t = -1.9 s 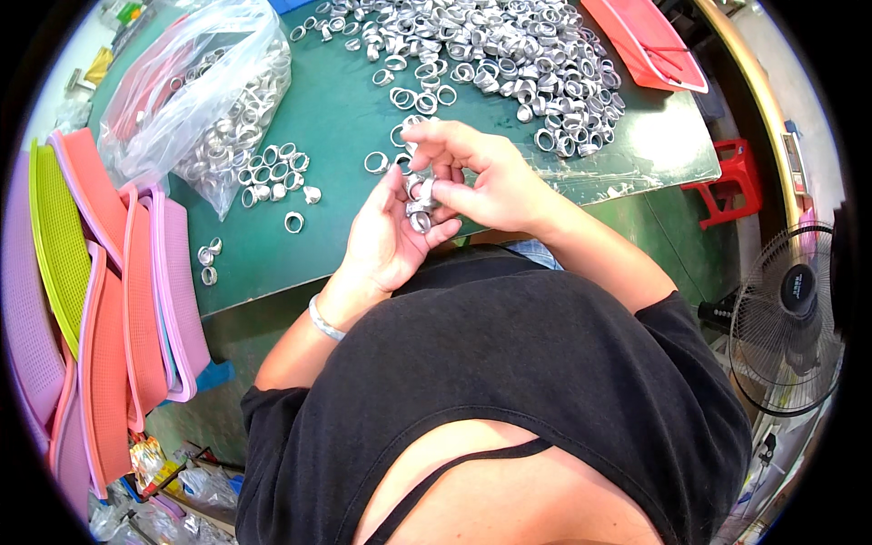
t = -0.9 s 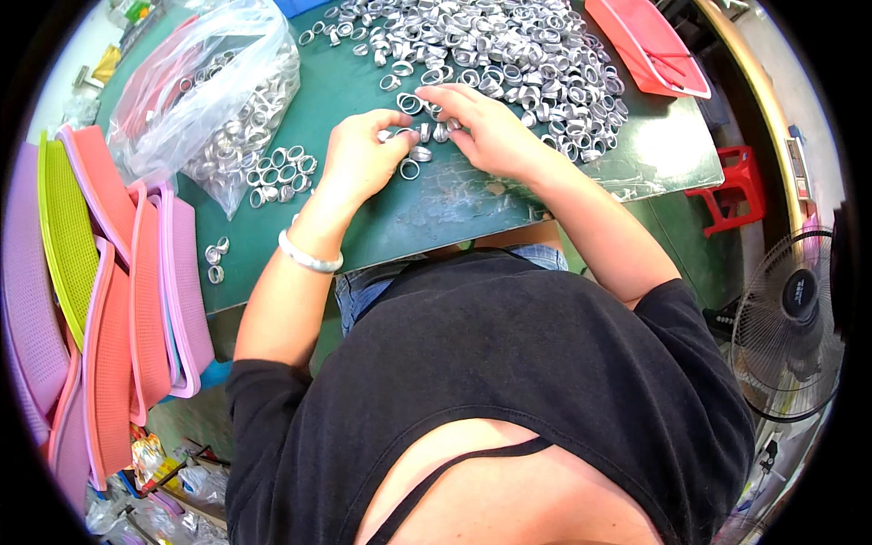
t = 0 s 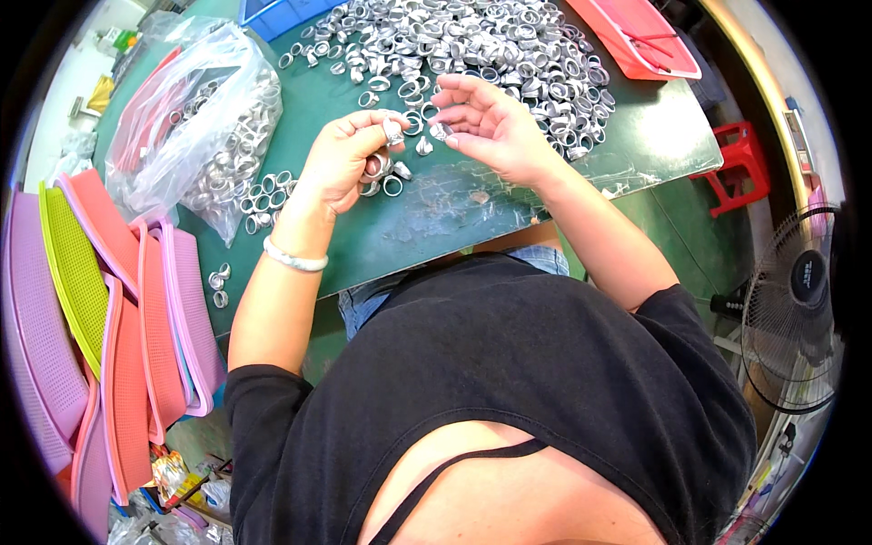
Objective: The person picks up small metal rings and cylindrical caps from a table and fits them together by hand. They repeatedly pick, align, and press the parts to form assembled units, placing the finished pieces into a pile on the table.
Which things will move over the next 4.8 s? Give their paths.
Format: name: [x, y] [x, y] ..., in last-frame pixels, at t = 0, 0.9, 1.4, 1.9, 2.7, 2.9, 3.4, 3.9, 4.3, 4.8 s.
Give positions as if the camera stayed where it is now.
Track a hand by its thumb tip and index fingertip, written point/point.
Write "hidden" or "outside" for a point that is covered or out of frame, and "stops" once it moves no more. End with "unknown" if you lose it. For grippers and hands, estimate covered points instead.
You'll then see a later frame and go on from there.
bunch of silver rings: [373, 169] [384, 178] [376, 157] [156, 112] hidden hidden hidden hidden hidden hidden
silver ring: [439, 132] [417, 135] [387, 133] hidden hidden hidden hidden hidden hidden hidden
silver ring: hidden hidden hidden [366, 184] [400, 153] [408, 145] [413, 175] [380, 241] [353, 265] [358, 236]
silver ring with round face: hidden hidden hidden [421, 146] [432, 148] [439, 143] [433, 163] [377, 164] [310, 201] [308, 203]
left hand: [396, 129]/[405, 126] [390, 133]/[416, 146] [360, 126]/[392, 129] [150, 84]/[158, 84] [400, 164]/[400, 153] [407, 147]/[406, 151] [388, 160]/[417, 166] [354, 224]/[375, 239] [329, 251]/[348, 266] [332, 224]/[354, 228]
right hand: [451, 138]/[437, 82] [435, 143]/[425, 73] [417, 138]/[386, 74] [409, 172]/[403, 131] [448, 149]/[440, 142] [448, 160]/[447, 152] [446, 180]/[442, 173] [392, 176]/[387, 164] [336, 201]/[321, 192] [395, 192]/[362, 164]

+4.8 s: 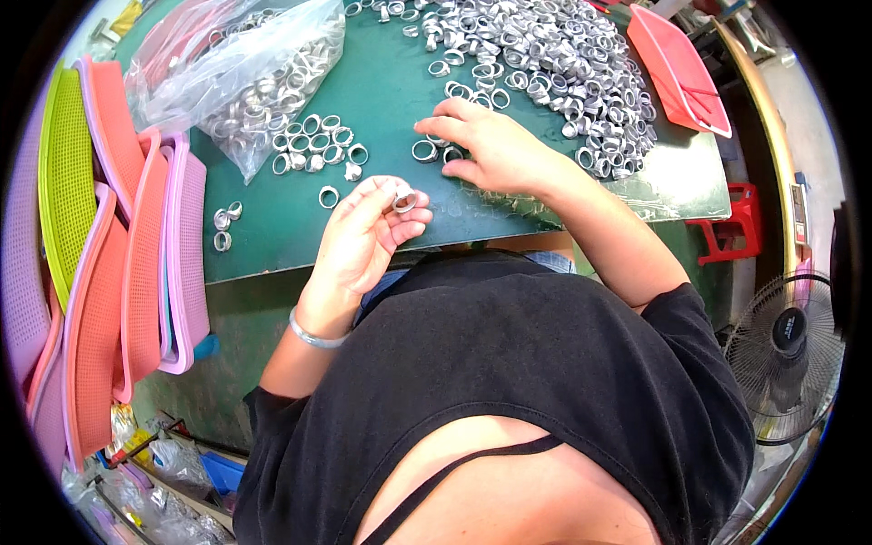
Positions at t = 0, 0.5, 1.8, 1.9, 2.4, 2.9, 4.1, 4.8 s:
silver ring: [403, 200] [404, 200] [445, 152] [440, 147] [444, 147] hidden hidden hidden
silver ring: [424, 150] [425, 146] [451, 127] [460, 128] [460, 136] hidden hidden hidden
silver ring: hidden hidden hidden hidden hidden [458, 93] [507, 105] [519, 122]
left hand: [382, 181]/[405, 191] [386, 180]/[415, 175] [438, 152]/[442, 144] [437, 144]/[439, 135] [450, 142]/[454, 133] [438, 97]/[431, 86] [484, 106]/[481, 105] [486, 149]/[488, 137]
right hand: [449, 166]/[424, 129] [437, 150]/[432, 141] [466, 136]/[451, 85] [471, 136]/[460, 88] [480, 139]/[466, 102] [461, 102]/[462, 53] [515, 119]/[507, 74] [513, 147]/[563, 72]

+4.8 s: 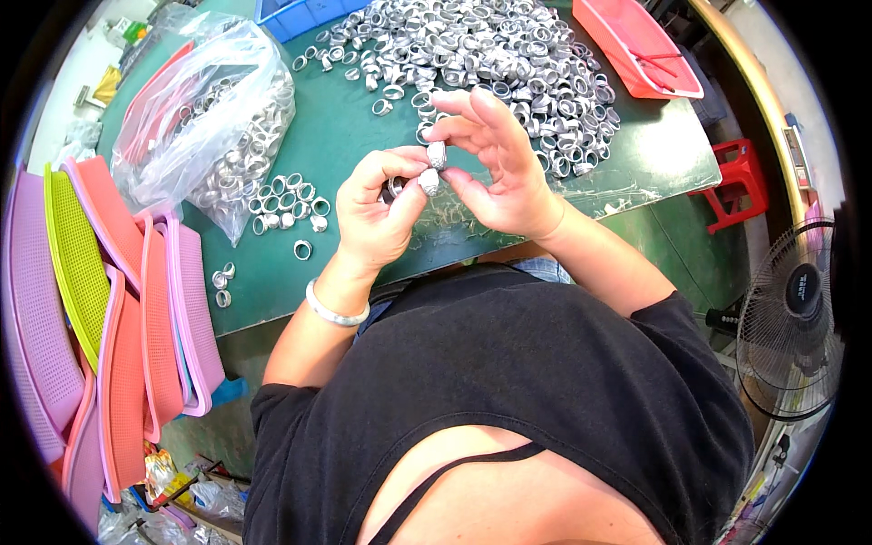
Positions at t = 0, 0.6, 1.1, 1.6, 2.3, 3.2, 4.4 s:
bunch of silver rings: [395, 188] [412, 197] [325, 150] hidden hidden hidden hidden
silver ring: [436, 154] [429, 161] [345, 128] hidden hidden hidden hidden
silver ring: hidden hidden [427, 133] [427, 133] [408, 157] [399, 165] [428, 127]
silver ring: hidden hidden [444, 122] hidden hidden [418, 161] [445, 129]
left hand: [423, 182]/[420, 171] [416, 173]/[417, 154] [298, 112]/[319, 107] [230, 78]/[220, 62] [409, 173]/[407, 150] [403, 166]/[408, 147] [435, 139]/[434, 134]
right hand: [449, 174]/[463, 92] [441, 172]/[413, 123] [443, 142]/[435, 70] [435, 143]/[408, 99] [426, 157]/[398, 115] [428, 174]/[417, 111] [449, 143]/[446, 80]

